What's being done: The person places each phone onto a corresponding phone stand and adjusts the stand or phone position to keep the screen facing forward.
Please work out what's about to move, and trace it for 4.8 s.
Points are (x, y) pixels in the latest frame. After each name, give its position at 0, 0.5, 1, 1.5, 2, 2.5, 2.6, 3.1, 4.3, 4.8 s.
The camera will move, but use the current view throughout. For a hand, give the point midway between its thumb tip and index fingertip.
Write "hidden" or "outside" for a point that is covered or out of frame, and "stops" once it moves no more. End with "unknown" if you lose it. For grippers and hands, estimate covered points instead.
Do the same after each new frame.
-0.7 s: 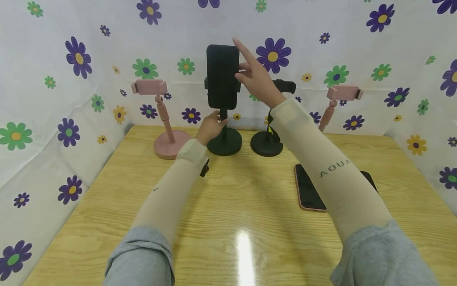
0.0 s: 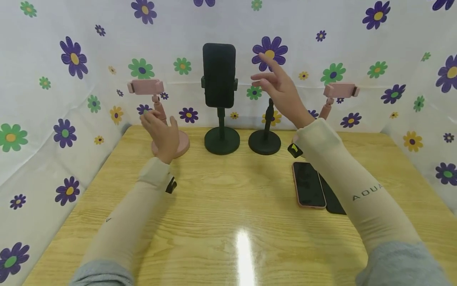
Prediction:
pink phone stand: (162, 114) (165, 122) (168, 127) (186, 144) (207, 153) (228, 158) (228, 158) (228, 157) (233, 160) (234, 161)
left hand: (165, 116) (158, 109) (166, 119) (184, 136) (204, 147) (224, 150) (224, 150) (225, 150) (232, 154) (234, 149)
right hand: (250, 72) (260, 74) (265, 72) (274, 98) (285, 139) (288, 162) (287, 163) (285, 169) (280, 167) (280, 167)

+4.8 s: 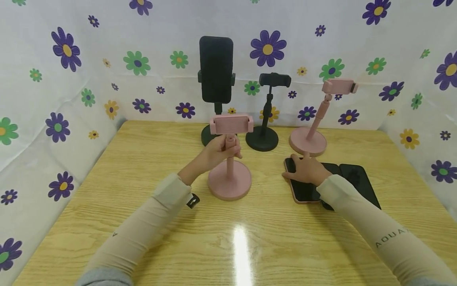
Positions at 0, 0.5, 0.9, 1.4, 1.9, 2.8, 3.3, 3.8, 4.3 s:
phone in pink case: (302, 181) (301, 181) (300, 181) (300, 182) (299, 180) (296, 173) (293, 155) (293, 160) (293, 160)
left hand: (231, 145) (228, 139) (226, 137) (226, 134) (226, 133) (231, 141) stops
right hand: (277, 163) (278, 163) (276, 164) (277, 164) (275, 163) (272, 154) (275, 142) (275, 150) (276, 153)

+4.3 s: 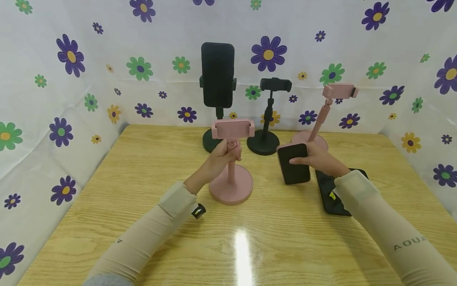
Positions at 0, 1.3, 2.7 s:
pink phone stand: (232, 162) (240, 162) (252, 165)
phone in pink case: (294, 164) (298, 76) (267, 83)
left hand: (232, 147) (240, 148) (251, 151)
right hand: (277, 157) (290, 52) (261, 62)

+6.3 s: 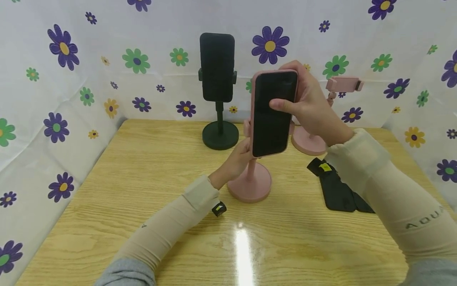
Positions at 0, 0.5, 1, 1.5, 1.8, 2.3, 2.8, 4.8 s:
phone in pink case: (273, 113) (276, 110) (269, 110) (270, 109) (269, 110) (266, 113) (267, 115) (266, 120)
left hand: (253, 149) (255, 149) (255, 139) (257, 138) (256, 146) (255, 143) (254, 142) (248, 132)
right hand: (263, 92) (265, 90) (257, 89) (260, 87) (256, 83) (255, 88) stops

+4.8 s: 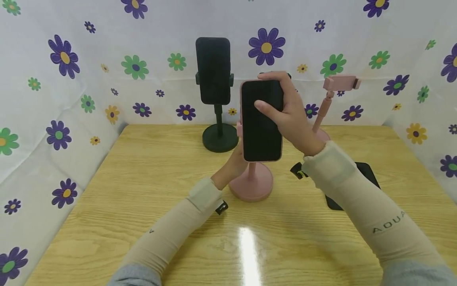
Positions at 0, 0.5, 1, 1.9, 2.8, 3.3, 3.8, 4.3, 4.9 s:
pink phone stand: (252, 168) (253, 165) (254, 164) (253, 164) (253, 165) (253, 165) (253, 164) (239, 165) (192, 155)
phone in pink case: (262, 121) (263, 114) (263, 111) (261, 114) (260, 115) (263, 115) (261, 116) (240, 117) (177, 106)
left hand: (246, 133) (255, 145) (253, 151) (254, 148) (255, 143) (252, 151) (256, 146) (237, 152) (192, 142)
right hand: (249, 93) (251, 84) (249, 84) (253, 92) (252, 91) (256, 90) (262, 82) (272, 87) (270, 89)

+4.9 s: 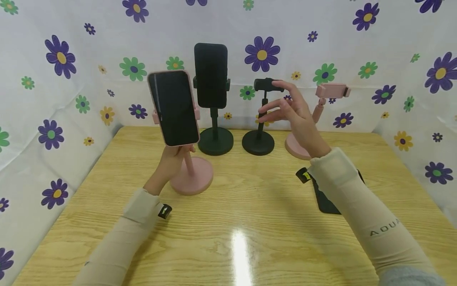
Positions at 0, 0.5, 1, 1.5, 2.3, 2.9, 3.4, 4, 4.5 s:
pink phone stand: (188, 157) (175, 136) (174, 129) (171, 126) stops
phone in pink case: (174, 108) (162, 88) (159, 82) (157, 79) stops
black phone stand: (261, 118) (261, 118) (261, 118) (261, 118) (261, 118) (261, 118) (264, 114) (267, 125) (267, 140)
left hand: (188, 144) (176, 124) (173, 117) (172, 115) (184, 137) (241, 135) (257, 115) (261, 128) (261, 140)
right hand: (265, 94) (264, 95) (264, 96) (273, 96) (310, 132) (305, 150) (311, 158) (311, 160) (307, 164)

